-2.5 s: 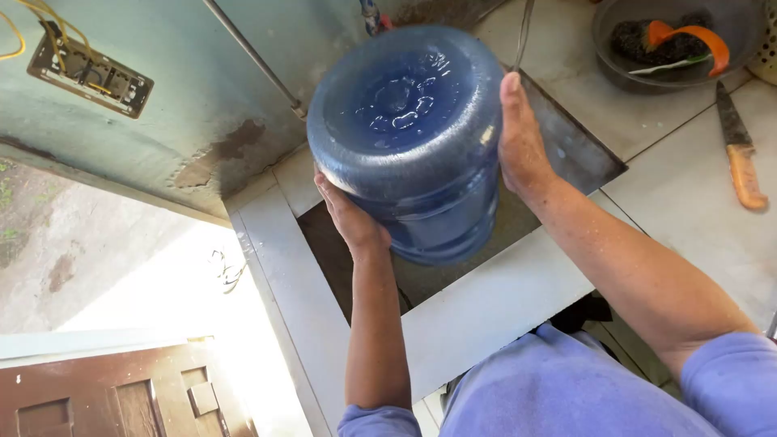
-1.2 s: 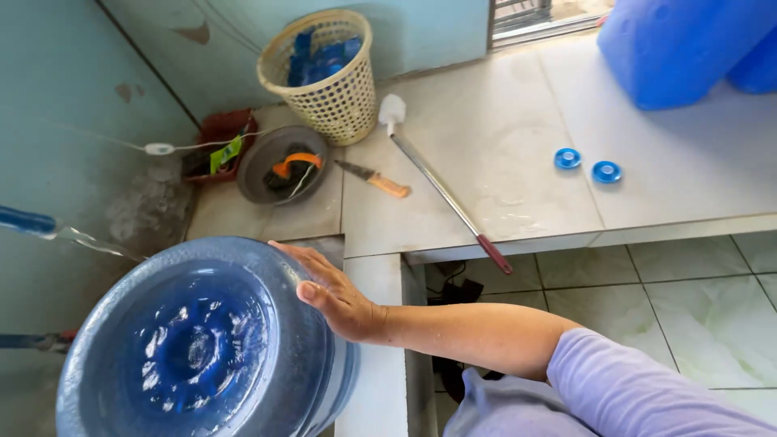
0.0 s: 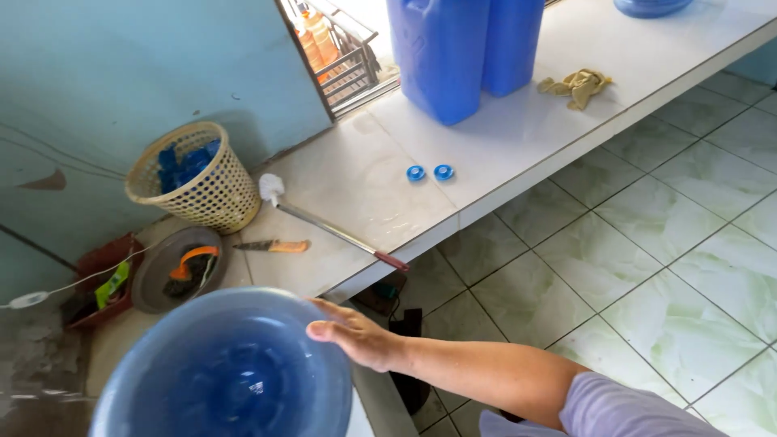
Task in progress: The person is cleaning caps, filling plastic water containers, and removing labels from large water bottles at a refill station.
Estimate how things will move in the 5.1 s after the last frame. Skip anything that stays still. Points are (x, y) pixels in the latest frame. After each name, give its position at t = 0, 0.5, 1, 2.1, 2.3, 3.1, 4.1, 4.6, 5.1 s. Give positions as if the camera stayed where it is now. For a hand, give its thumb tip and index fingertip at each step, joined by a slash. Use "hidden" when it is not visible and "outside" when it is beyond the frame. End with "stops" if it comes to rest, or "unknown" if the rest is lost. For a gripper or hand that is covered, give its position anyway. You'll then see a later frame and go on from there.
large clear blue water bottle: (228, 370) (225, 403) (252, 426) (497, 160) (565, 109) (685, 16) (642, 63) (642, 63) hidden
yellow cloth: (578, 86) (578, 86) (578, 86) (578, 86) (578, 86) (578, 86) (594, 90) (578, 105) (497, 156)
right hand: (311, 330)/(287, 306) (290, 364)/(271, 336) (298, 363)/(281, 347) (553, 186)/(524, 183) (658, 112)/(632, 105) outside (681, 84)/(674, 87) (573, 134)/(570, 114) (499, 184)/(479, 170)

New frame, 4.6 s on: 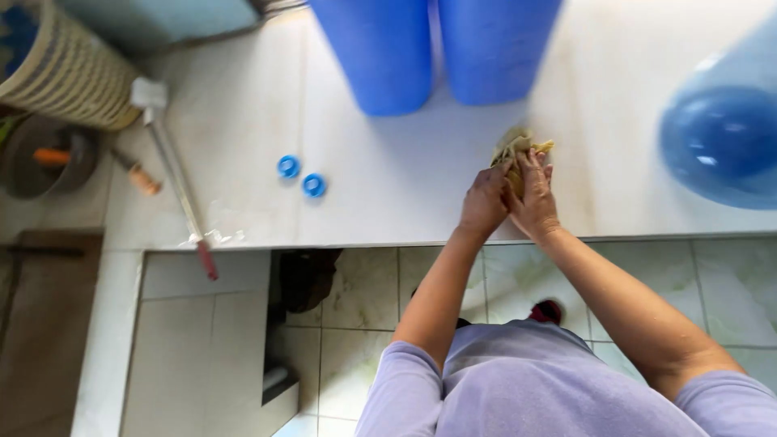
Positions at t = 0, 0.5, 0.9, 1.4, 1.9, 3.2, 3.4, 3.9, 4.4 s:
yellow cloth: (518, 155) (353, 183) (317, 156) (309, 143) (207, 189) (49, 299) (95, 256) (242, 165) (75, 309)
blue bottle cap: (288, 168) (288, 168) hidden hidden hidden (24, 248) (5, 268) (81, 258) outside
blue bottle cap: (313, 186) (313, 186) (280, 144) (179, 167) (179, 167) outside outside (60, 265) outside
long metal bottle brush with white head: (174, 180) (174, 180) (174, 180) (162, 153) (160, 147) (49, 186) stops
left hand: (506, 190)/(509, 161) (332, 190)/(303, 159) (292, 170)/(283, 166) (210, 192)/(182, 184) (173, 180)/(154, 163) (28, 249)/outside (8, 265)/outside (88, 254)/(64, 245) outside
right hand: (504, 182)/(525, 151) (352, 207)/(337, 180) (304, 179)/(292, 153) (305, 162)/(301, 130) (218, 204)/(204, 178) (48, 293)/(50, 277) (88, 266)/(92, 245) (236, 177)/(232, 159) (74, 321)/(56, 312)

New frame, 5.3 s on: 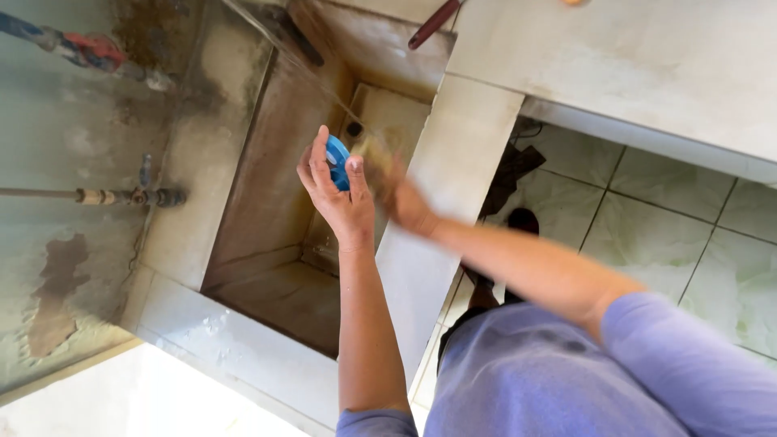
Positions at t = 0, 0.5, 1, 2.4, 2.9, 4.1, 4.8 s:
yellow cloth: (374, 166) (412, 131) (418, 137) (464, 71) stops
blue bottle cap: (335, 155) (387, 165) (382, 173) (352, 98) (349, 89) (352, 113) (337, 128)
blue bottle cap: (340, 174) (391, 179) (388, 190) (336, 79) (388, 12) (458, 25) (458, 25)
small orange scrub brush: outside outside outside outside outside outside (342, 96)
left hand: (355, 155)/(324, 132) (402, 165)/(375, 150) (398, 173)/(373, 162) (316, 82)/(335, 79) (315, 56)/(334, 59) (317, 116)/(344, 89) (317, 126)/(333, 99)
right hand: (370, 182)/(364, 156) (400, 165)/(398, 144) (400, 184)/(403, 140) (341, 47)/(331, 39) (381, 13)/(388, 10) outside (350, 94)/(342, 80)

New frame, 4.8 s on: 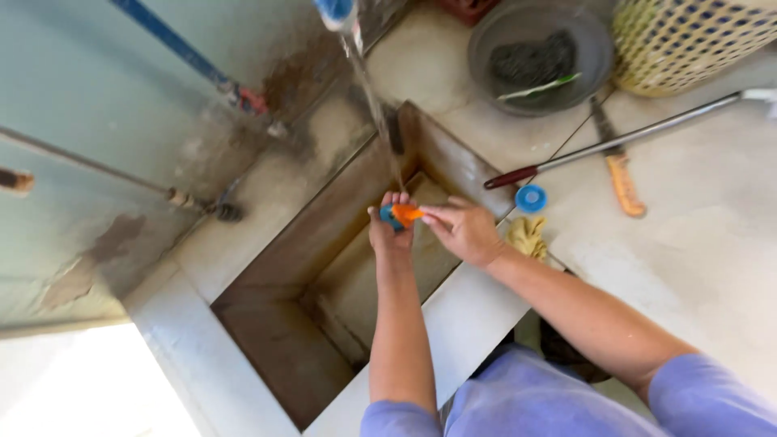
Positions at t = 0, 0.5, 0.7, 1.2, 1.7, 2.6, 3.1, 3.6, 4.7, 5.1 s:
blue bottle cap: (391, 216) (418, 195) (397, 180) (397, 199) (403, 201) (411, 198) (416, 196) (403, 195) (426, 190) (422, 189)
small orange scrub brush: (415, 214) (418, 177) (442, 189) (423, 199) (420, 201) (412, 192) (409, 183) (430, 195) (508, 53) (554, 74)
left hand: (375, 207)/(399, 194) (392, 179)/(411, 171) (370, 172)/(397, 161) (370, 181)/(392, 186) (378, 180)/(398, 191) (381, 178)/(405, 167) (383, 182)/(414, 171) (378, 185)/(406, 170) (405, 175)/(422, 176) (388, 158)/(406, 149)
right hand: (424, 218)/(422, 204) (430, 186)/(428, 171) (453, 193)/(452, 179) (438, 203)/(436, 188) (435, 205)/(433, 191) (425, 194)/(422, 182) (421, 191)/(417, 178) (433, 203)/(431, 190) (504, 82)/(510, 59) (400, 151)/(402, 140)

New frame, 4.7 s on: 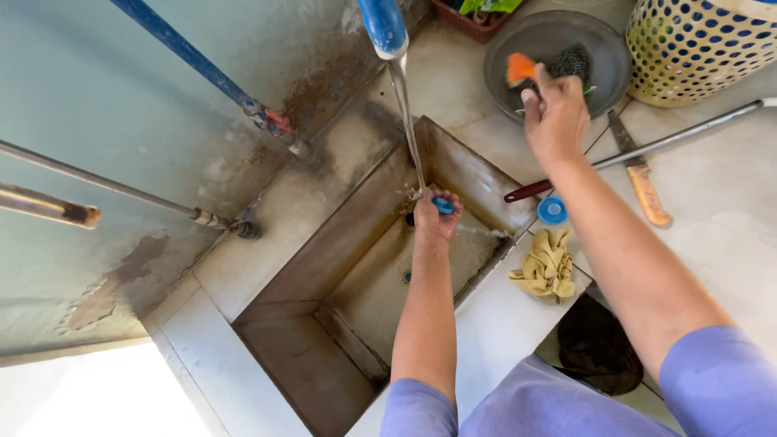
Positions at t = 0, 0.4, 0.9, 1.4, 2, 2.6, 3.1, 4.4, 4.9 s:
blue bottle cap: (443, 205) (440, 204) (435, 203) (430, 202) (430, 213) stops
small orange scrub brush: (526, 69) (571, 89) stops
left hand: (422, 190)/(439, 191) (407, 175)/(424, 166) (395, 193)/(405, 178) (406, 198)/(418, 185) (410, 207)/(432, 196) (414, 208)/(425, 197) (436, 215)/(433, 215) (423, 212)/(412, 202) (413, 213)/(423, 198)
right hand: (525, 99)/(531, 77) (420, 168)/(422, 158) (398, 184)/(409, 201) (432, 192)/(428, 190) (436, 227)/(429, 213) (426, 203)/(423, 211) (419, 218)/(435, 210) (433, 200)/(425, 205) (425, 231)/(422, 211)

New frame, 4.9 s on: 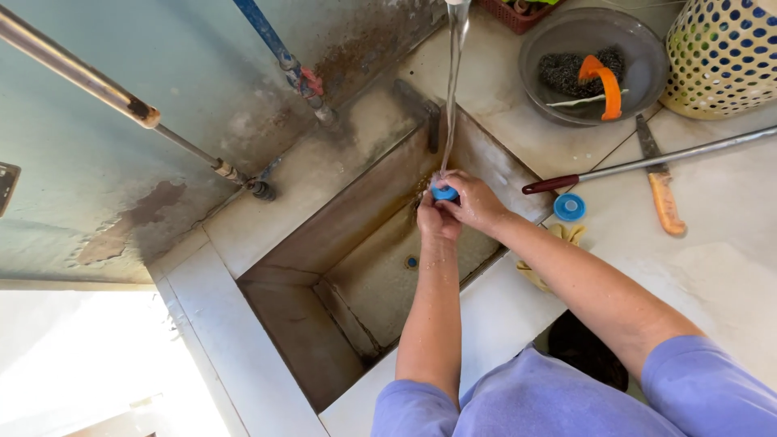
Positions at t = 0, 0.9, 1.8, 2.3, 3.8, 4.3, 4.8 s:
blue bottle cap: (444, 192) (445, 183) (478, 200) hidden hidden hidden hidden
blue bottle cap: (568, 208) (568, 208) (568, 208) (603, 205) hidden hidden hidden
left hand: (427, 191)/(439, 177) (433, 190)/(436, 178) (462, 209)/(442, 192) (631, 206)/(608, 167) unknown
right hand: (440, 206)/(440, 186) (439, 189)/(438, 177) (475, 214)/(464, 193) (639, 212)/(628, 193) unknown

